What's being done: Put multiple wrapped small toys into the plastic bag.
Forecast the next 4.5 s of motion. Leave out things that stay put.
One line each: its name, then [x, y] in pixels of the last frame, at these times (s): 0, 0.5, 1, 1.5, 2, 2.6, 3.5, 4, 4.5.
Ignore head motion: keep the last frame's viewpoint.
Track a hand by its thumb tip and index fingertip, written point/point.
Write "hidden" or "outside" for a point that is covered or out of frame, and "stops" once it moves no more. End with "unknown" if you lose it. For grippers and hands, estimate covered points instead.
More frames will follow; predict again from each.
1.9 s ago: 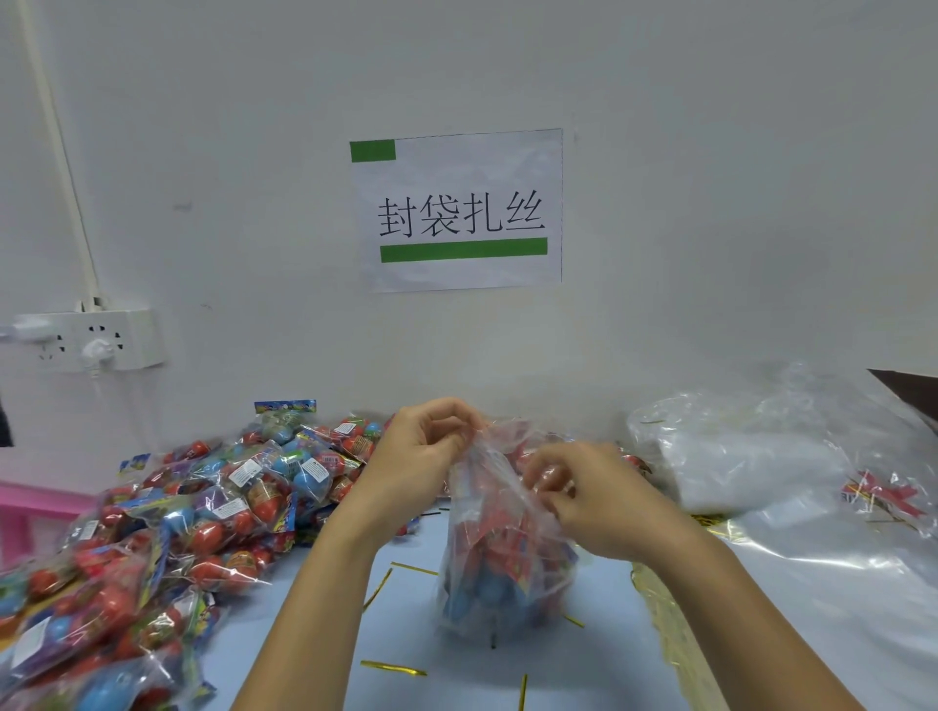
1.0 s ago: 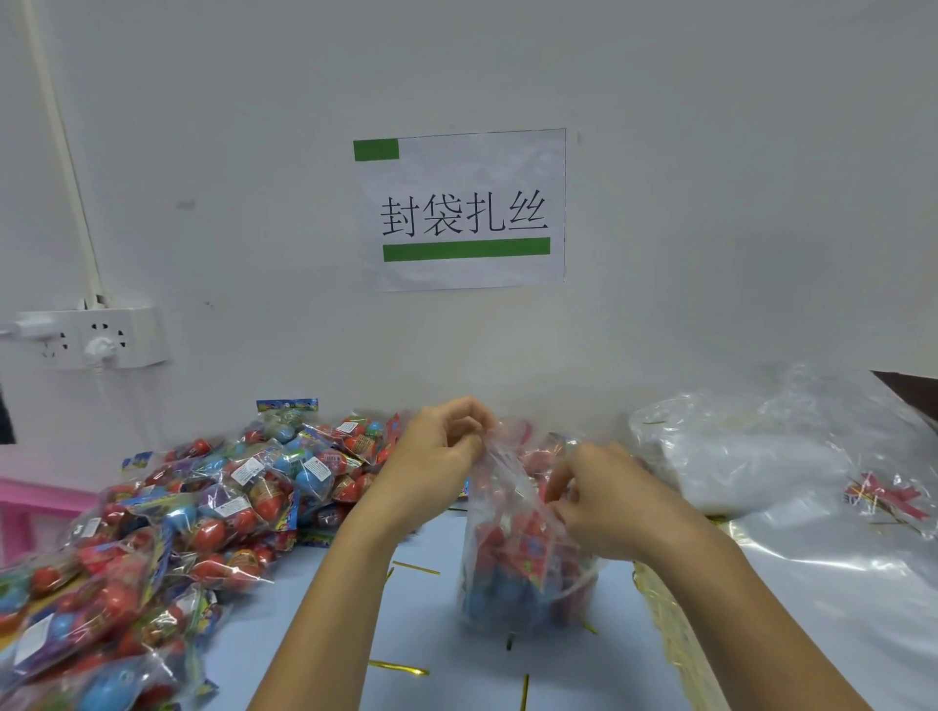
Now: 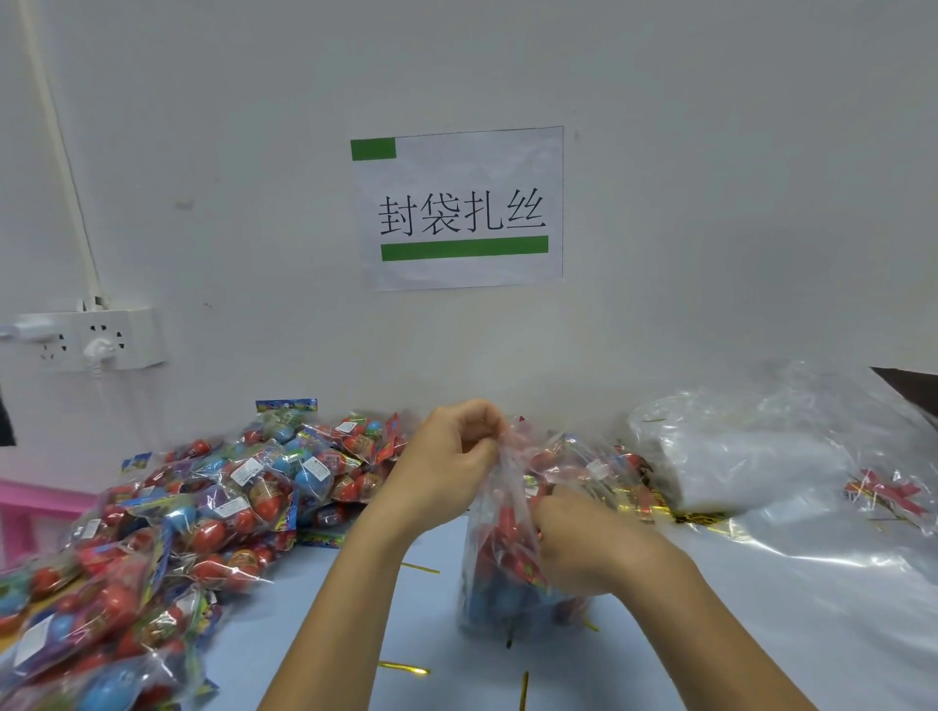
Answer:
clear plastic bag of wrapped toys: [520, 545] [520, 536] [523, 532] [511, 530] [507, 519] [524, 498] [511, 519] [518, 512] [529, 519]
left hand: [477, 449]/[507, 451] [443, 425]/[473, 423] [430, 426]/[458, 415] [455, 476]/[466, 473] [446, 432]/[460, 457] [427, 403]/[443, 421] [463, 423]/[466, 439] [477, 417]/[463, 416] [449, 379]/[451, 385]
right hand: [549, 547]/[549, 553] [570, 436]/[523, 436] [644, 383]/[614, 359] [526, 514]/[548, 533] [575, 464]/[570, 486] [595, 437]/[577, 452] [560, 452]/[544, 450] [590, 390]/[589, 397] [611, 373]/[599, 379]

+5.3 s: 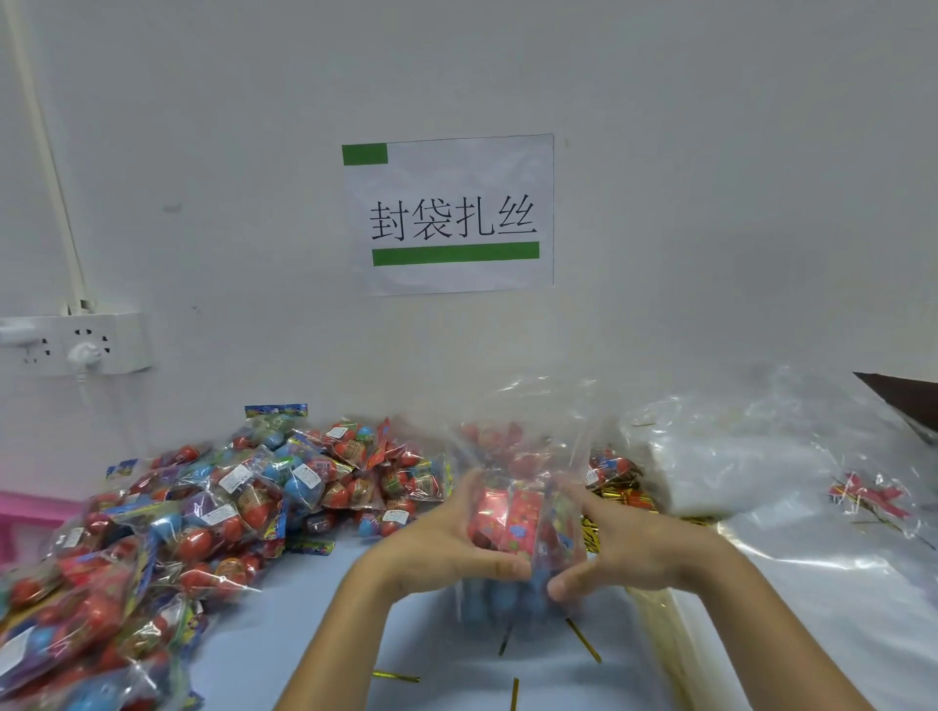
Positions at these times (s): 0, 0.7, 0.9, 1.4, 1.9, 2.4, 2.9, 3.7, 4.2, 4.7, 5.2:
clear plastic bag of wrapped toys: [520, 528] [520, 528] [522, 530] [519, 535] [515, 538] [516, 534] [513, 530] [509, 531] [543, 576] [541, 584] [538, 582]
left hand: [534, 578]/[498, 465] [507, 550]/[496, 461] [488, 458]/[490, 449] [490, 441]/[482, 415] [465, 398]/[480, 455] [449, 376]/[447, 351] [537, 592]/[538, 507] [524, 514]/[538, 501] [554, 539]/[569, 518] stops
right hand: [544, 595]/[534, 478] [533, 543]/[537, 455] [547, 455]/[547, 444] [566, 434]/[565, 430] [537, 411]/[528, 458] [632, 413]/[607, 377] [521, 601]/[510, 496] [505, 561]/[480, 521] [518, 563]/[509, 520] [487, 547]/[490, 522] [518, 486]/[494, 498]

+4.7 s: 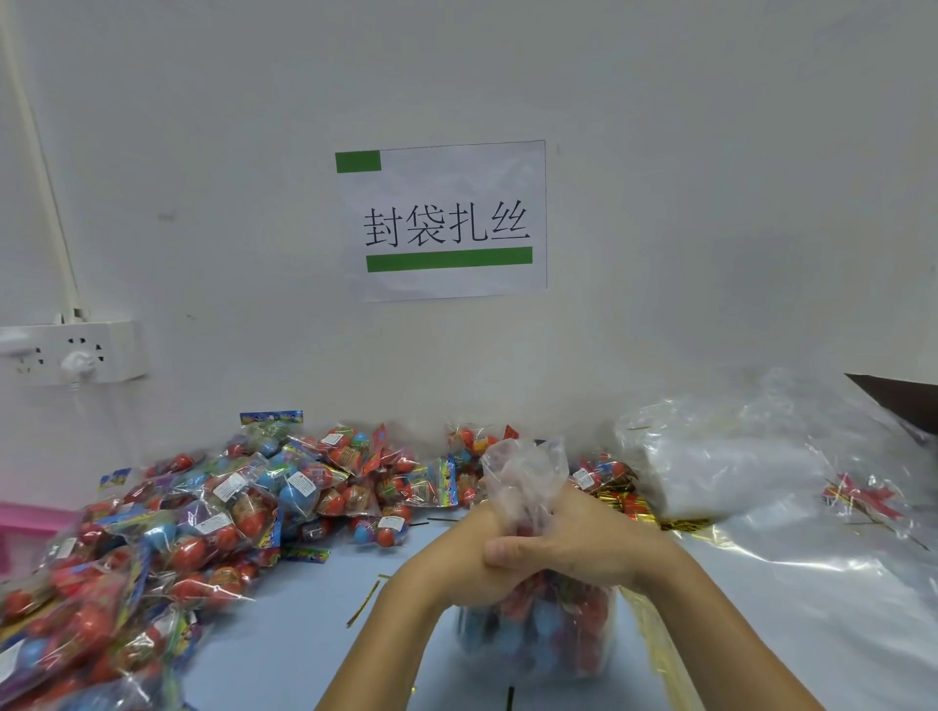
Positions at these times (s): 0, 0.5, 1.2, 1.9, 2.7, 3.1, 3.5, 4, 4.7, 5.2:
clear plastic bag of wrapped toys: [533, 589] [532, 588] [534, 514] [508, 532] [520, 559] [524, 553] [546, 542] [551, 539] [517, 494] [529, 538]
left hand: [542, 539]/[561, 533] [543, 541]/[559, 529] [544, 492]/[535, 481] [496, 488]/[543, 525] [514, 482]/[565, 527] [494, 506]/[499, 512] [544, 501]/[566, 481] [531, 494]/[566, 471] [510, 467]/[512, 446] unknown
right hand: [480, 553]/[484, 528] [512, 491]/[488, 503] [590, 436]/[577, 434] [545, 422]/[522, 447] [502, 505]/[499, 508] [527, 466]/[534, 503] [543, 458]/[524, 466] [555, 472]/[546, 475] [550, 438]/[531, 452] [539, 416]/[522, 479]

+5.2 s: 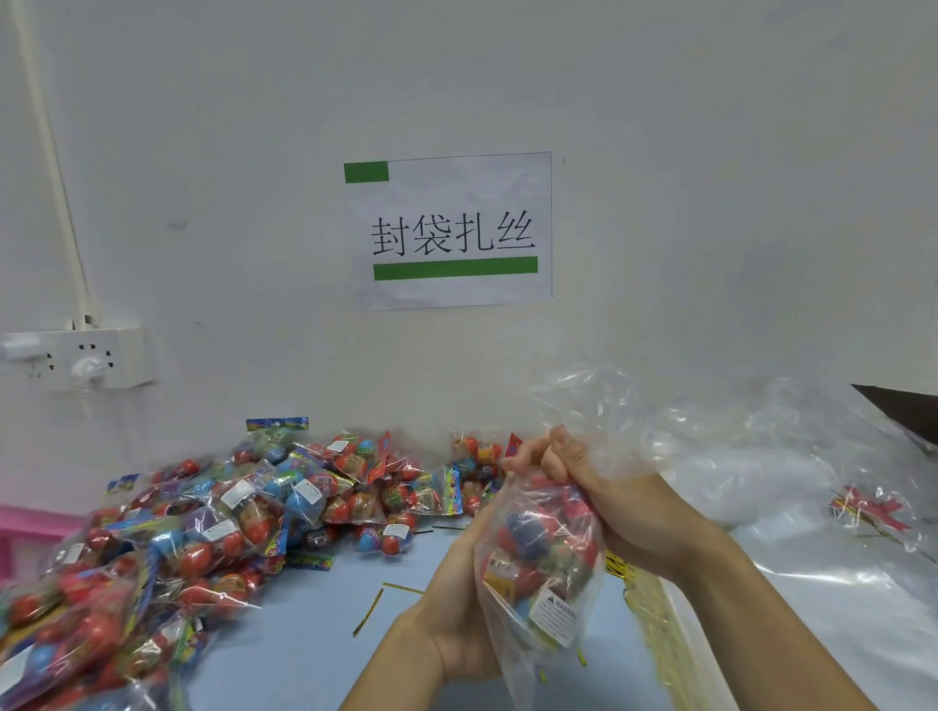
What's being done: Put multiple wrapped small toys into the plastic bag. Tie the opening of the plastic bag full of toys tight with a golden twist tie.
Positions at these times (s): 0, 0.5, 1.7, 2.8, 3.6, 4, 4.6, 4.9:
clear plastic bag of wrapped toys: [538, 550] [574, 506] [559, 513] [521, 538] [522, 580] [494, 573] [440, 545] [442, 548]
golden twist tie: [541, 671] [541, 671] [541, 671] [541, 671] [541, 671] [541, 671] [541, 671] [527, 657]
right hand: [546, 427]/[530, 489] [600, 440]/[583, 448] [596, 474]/[584, 468] [558, 464]/[527, 475] [504, 494]/[475, 510] [467, 505]/[470, 500] [554, 614]/[526, 607] [566, 623]/[518, 624]

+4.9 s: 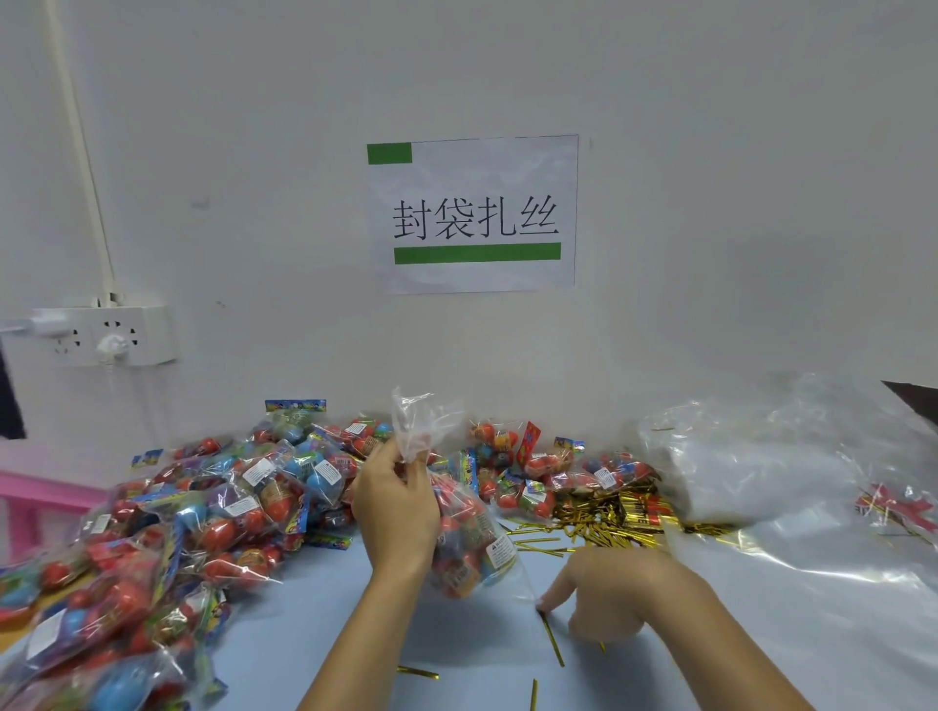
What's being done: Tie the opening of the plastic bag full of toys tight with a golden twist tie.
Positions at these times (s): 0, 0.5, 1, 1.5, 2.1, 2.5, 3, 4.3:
clear plastic bag of wrapped toys: [462, 531] [473, 543] [474, 548] [469, 545] [471, 549] [490, 551] [518, 565] [540, 567]
golden twist tie: [553, 639] [560, 627] [564, 618] [560, 626] [569, 584] [542, 478] [518, 490] [521, 497]
left hand: [416, 434]/[429, 446] [442, 440]/[454, 460] [455, 439]/[464, 465] [445, 440]/[455, 456] [453, 443]/[462, 469] [475, 442]/[483, 456] [509, 449]/[521, 449] [531, 456]/[544, 460]
right hand: [585, 610]/[535, 609] [571, 568]/[541, 575] [585, 551]/[551, 551] [591, 616]/[580, 610] [601, 571]/[574, 573] [568, 496]/[528, 479] [518, 490]/[501, 483] [522, 491]/[503, 497]

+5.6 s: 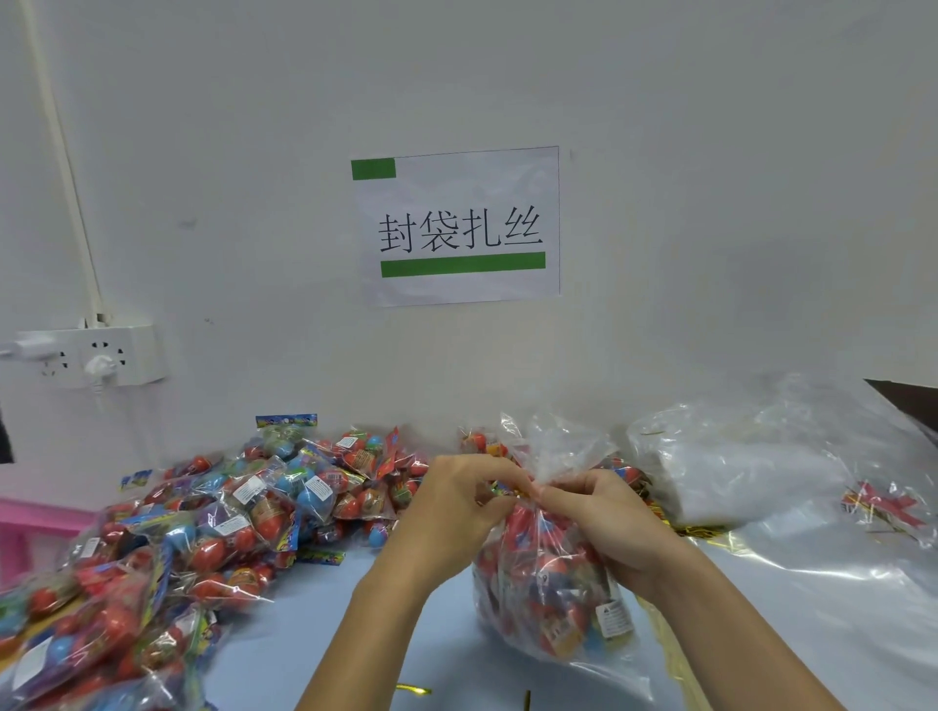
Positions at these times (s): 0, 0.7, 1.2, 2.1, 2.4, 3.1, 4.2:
clear plastic bag of wrapped toys: [547, 572] [549, 568] [551, 567] [531, 564] [531, 565] [537, 555] [534, 556]
golden twist tie: [522, 494] [529, 486] [523, 487] [512, 490] [515, 492] [536, 471] [518, 481]
left hand: [513, 499]/[539, 490] [525, 481]/[534, 486] [524, 483]/[537, 483] [508, 485]/[524, 507] [517, 486]/[533, 507] [515, 480]/[533, 465] [514, 489]/[530, 489]
right hand: [527, 488]/[514, 498] [533, 490]/[517, 502] [541, 498]/[525, 506] [514, 479]/[500, 495] [519, 479]/[510, 495] [533, 465]/[517, 473] [521, 470]/[524, 500]

